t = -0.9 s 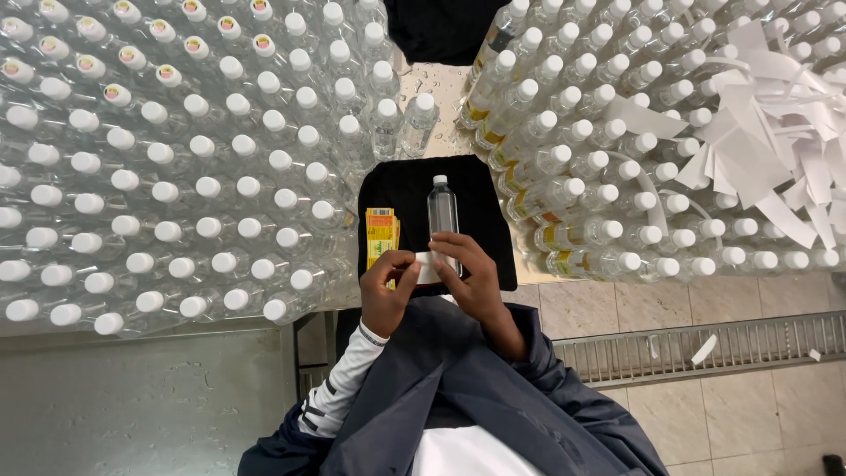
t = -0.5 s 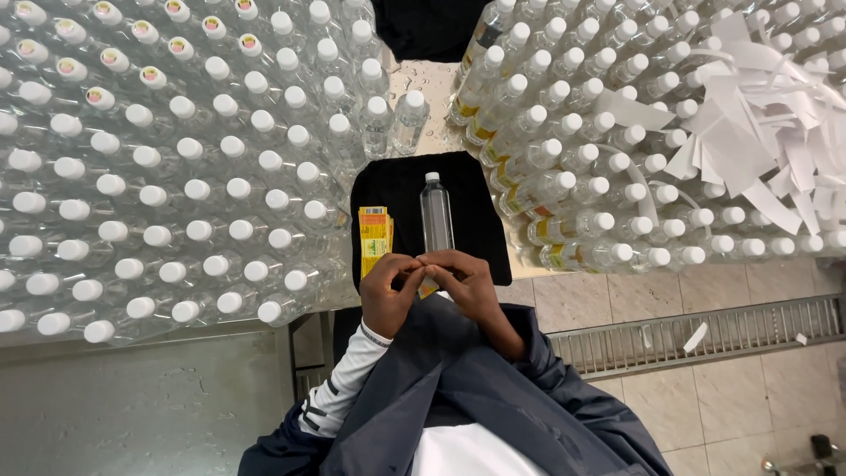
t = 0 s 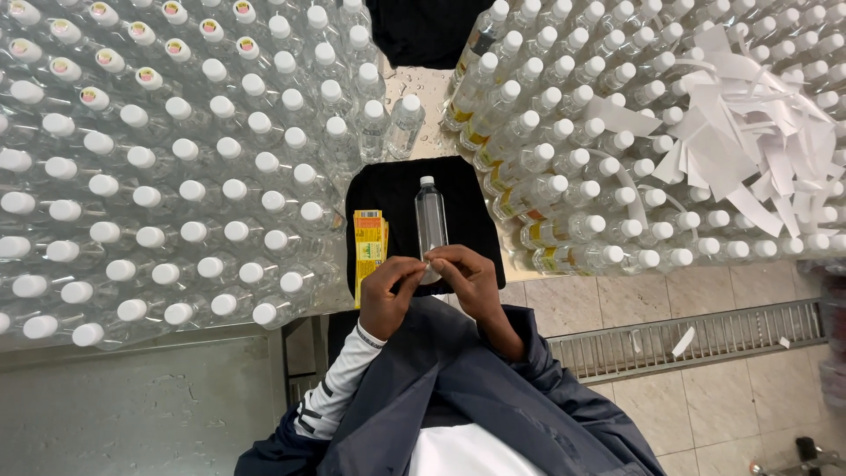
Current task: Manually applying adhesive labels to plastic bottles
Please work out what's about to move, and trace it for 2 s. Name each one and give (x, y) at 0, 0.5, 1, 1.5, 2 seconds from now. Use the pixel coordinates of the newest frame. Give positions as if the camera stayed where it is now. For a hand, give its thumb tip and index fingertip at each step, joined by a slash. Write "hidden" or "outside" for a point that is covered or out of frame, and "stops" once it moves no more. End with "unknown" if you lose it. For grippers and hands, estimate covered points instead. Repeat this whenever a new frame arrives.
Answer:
yellow adhesive label: (426, 270) (436, 244) (454, 248) (443, 269) (444, 252)
left hand: (422, 265)/(424, 263) (379, 257)/(380, 256) (413, 277)/(413, 268) (405, 306)/(404, 255) (405, 265)/(405, 247)
right hand: (436, 258)/(432, 253) (739, 157)/(745, 159) (505, 218)/(482, 211) (474, 240)/(476, 227) (477, 246)/(483, 242)

